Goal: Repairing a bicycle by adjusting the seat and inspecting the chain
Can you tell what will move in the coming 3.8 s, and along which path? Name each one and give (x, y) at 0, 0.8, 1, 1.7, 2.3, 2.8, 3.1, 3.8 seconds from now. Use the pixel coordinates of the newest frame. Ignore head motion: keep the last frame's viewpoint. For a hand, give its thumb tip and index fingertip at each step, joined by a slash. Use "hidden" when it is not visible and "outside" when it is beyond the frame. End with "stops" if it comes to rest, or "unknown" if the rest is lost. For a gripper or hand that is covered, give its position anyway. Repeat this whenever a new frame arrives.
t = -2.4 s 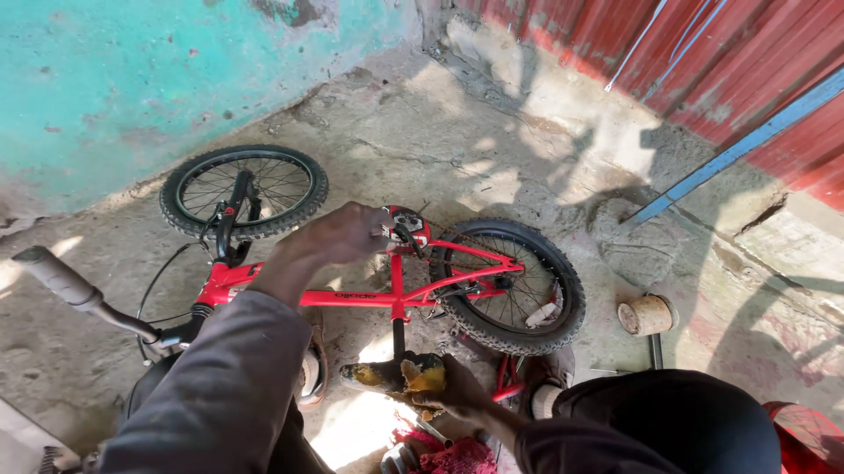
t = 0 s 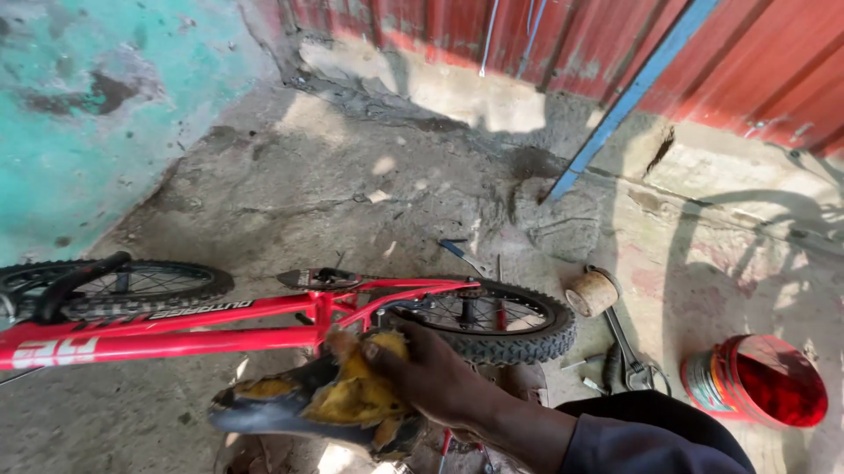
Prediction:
red children's bicycle: (297, 320) (291, 325) (310, 300) (297, 300) (353, 312) (343, 299) (345, 295) (336, 296)
right hand: (371, 353)/(372, 338) (308, 460)/(310, 369) (339, 384)/(330, 332) (307, 306)/(359, 303) (443, 264)/(473, 193) (397, 290)/(435, 223) (404, 274)/(442, 231) (391, 276)/(434, 231)

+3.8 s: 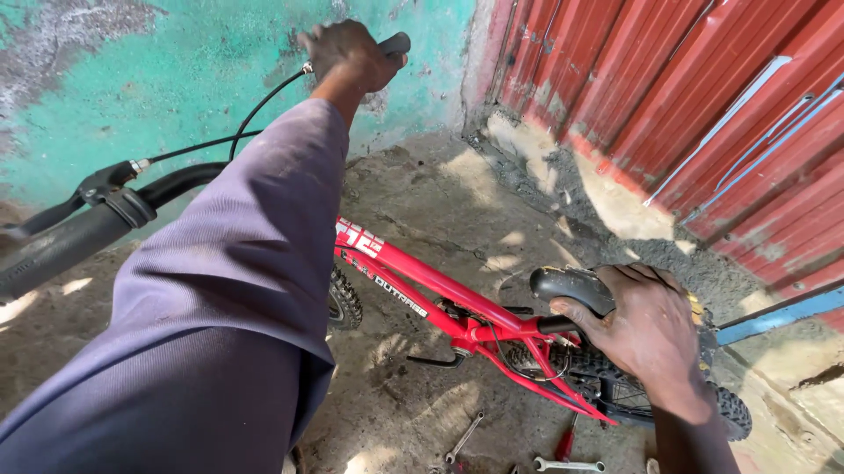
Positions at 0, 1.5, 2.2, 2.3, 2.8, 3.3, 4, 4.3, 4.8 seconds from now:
red children's bicycle: (455, 312) (445, 317) (445, 316) (445, 318) (449, 318) (450, 319) (445, 316) (446, 319) (456, 337)
left hand: (403, 60)/(357, 63) (380, 62)/(327, 72) (381, 64)/(325, 61) (382, 66)/(330, 69) (383, 65)/(334, 70) (385, 67)/(332, 63) (381, 65)/(328, 56) (386, 68)/(327, 63) (354, 95)/(346, 88)
right hand: (554, 306)/(597, 285) (731, 280)/(670, 239) (734, 273)/(674, 236) (735, 275)/(670, 236) (726, 268)/(664, 238) (704, 263)/(652, 243) (688, 262)/(640, 248) (686, 262)/(637, 252) (621, 296)/(652, 343)

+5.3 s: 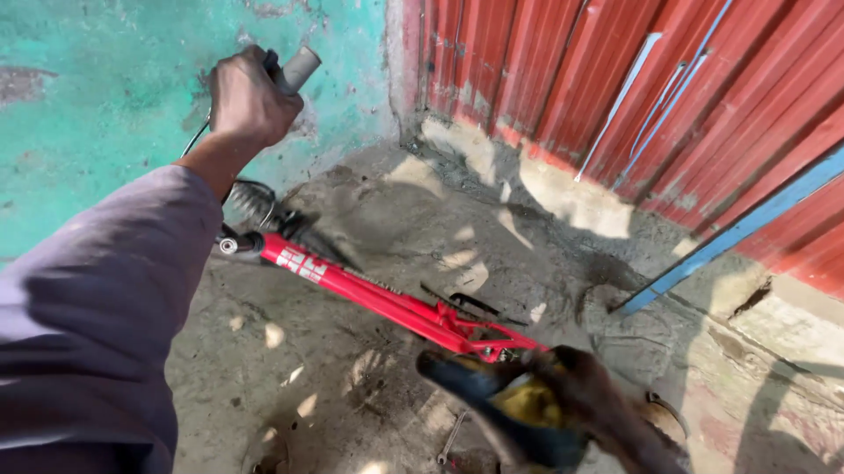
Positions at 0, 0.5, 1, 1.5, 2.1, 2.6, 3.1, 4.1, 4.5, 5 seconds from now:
red children's bicycle: (415, 316) (387, 338) (393, 334) stops
red-handled screwdriver: hidden (471, 470) hidden hidden (467, 456) (491, 335) (491, 330) (484, 328) (480, 331) (490, 337)
left hand: (282, 89)/(268, 76) (153, 255)/(141, 264) (374, 297)/(373, 294) (392, 386)/(395, 388) (438, 363)/(443, 362) (502, 365)/(506, 361) (496, 354)/(500, 351) (495, 354)/(498, 349) (497, 357)/(497, 351) (502, 360)/(501, 352)
right hand: (528, 357)/(516, 380) (377, 447)/(405, 453) outside outside (514, 451)/(516, 448) (507, 327)/(505, 317) (507, 323)/(500, 317) (491, 320)/(483, 318) (481, 317)/(482, 321) (485, 318)/(503, 338)

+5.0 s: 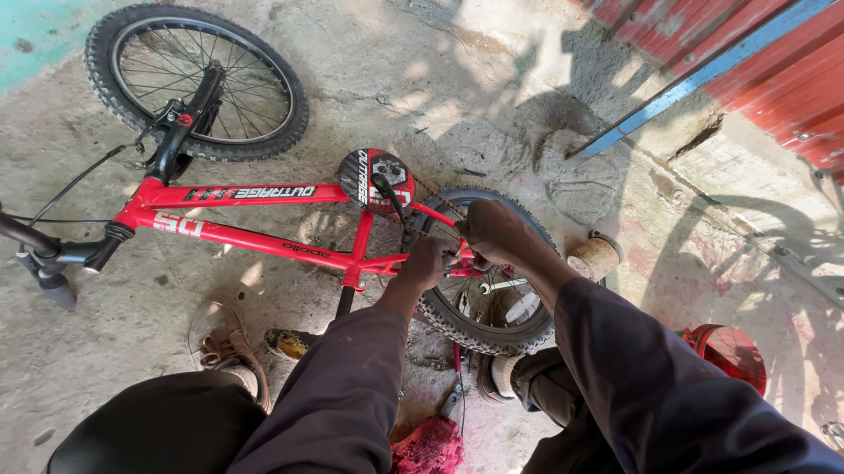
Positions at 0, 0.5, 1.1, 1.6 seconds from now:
red-handled screwdriver: (462, 245) (466, 242) (455, 353) outside
left hand: (456, 262)/(455, 253) (457, 263)/(455, 253) (456, 319)/(454, 297) (687, 417)/(718, 416)
right hand: (454, 222)/(471, 245) (460, 229)/(468, 229) (476, 316)/(468, 300) (841, 341)/(843, 330)

